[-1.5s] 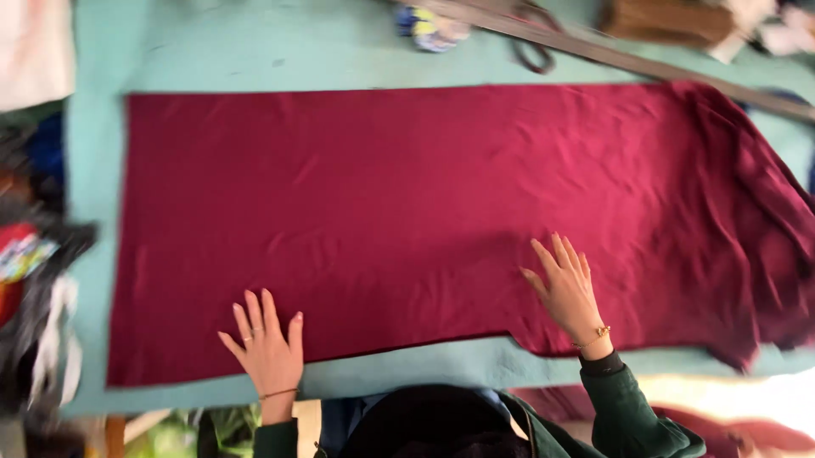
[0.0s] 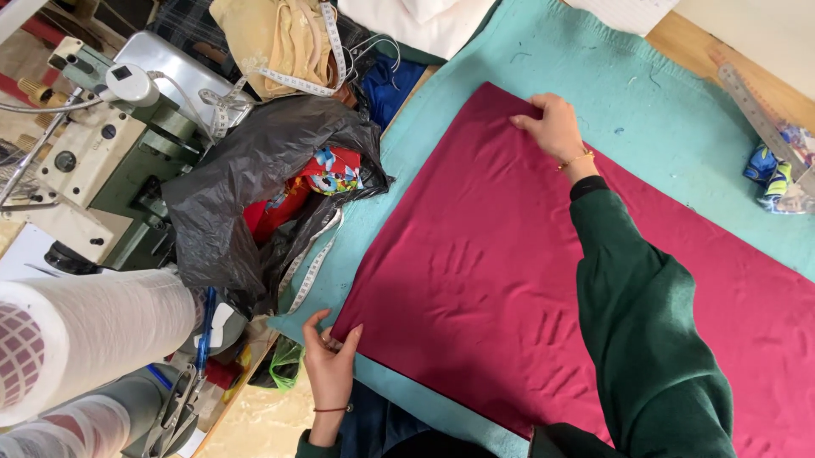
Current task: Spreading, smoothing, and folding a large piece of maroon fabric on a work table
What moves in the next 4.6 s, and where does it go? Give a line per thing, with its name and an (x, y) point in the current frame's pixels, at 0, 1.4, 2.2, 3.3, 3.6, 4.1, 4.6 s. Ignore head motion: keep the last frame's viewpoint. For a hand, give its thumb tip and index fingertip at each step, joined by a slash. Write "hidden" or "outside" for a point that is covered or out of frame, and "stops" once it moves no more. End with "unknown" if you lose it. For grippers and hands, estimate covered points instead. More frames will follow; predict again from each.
large maroon fabric: (713, 363) (690, 376) (668, 361) (623, 339) (628, 338) (741, 400) (705, 386)
left hand: (359, 327)/(330, 313) (357, 332)/(309, 315) outside outside outside outside outside
right hand: (512, 118)/(531, 123) (706, 277)/(739, 261) outside outside outside outside outside

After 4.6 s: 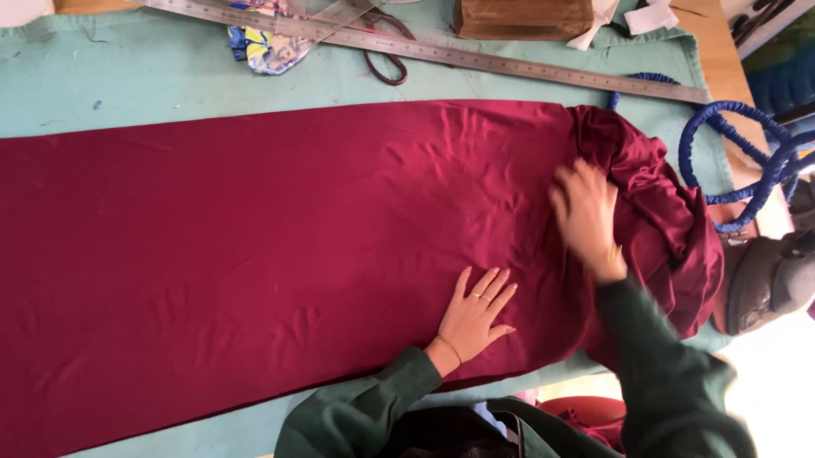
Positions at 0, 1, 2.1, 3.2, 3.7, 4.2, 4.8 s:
large maroon fabric: (350, 248) (352, 246) (347, 246) (340, 233) (339, 235) (338, 240) (334, 247)
left hand: (514, 328)/(517, 284) (526, 317)/(539, 283) (532, 259)/(545, 229) (549, 338)/(578, 304) (560, 347)/(586, 317) (566, 369)/(576, 329) (511, 307)/(506, 262)
right hand: (553, 191)/(557, 171) (575, 109)/(578, 92) (570, 298)/(588, 275) (557, 354)/(553, 366) (576, 345)/(577, 345) (631, 360)/(630, 346) (524, 288)/(543, 256)

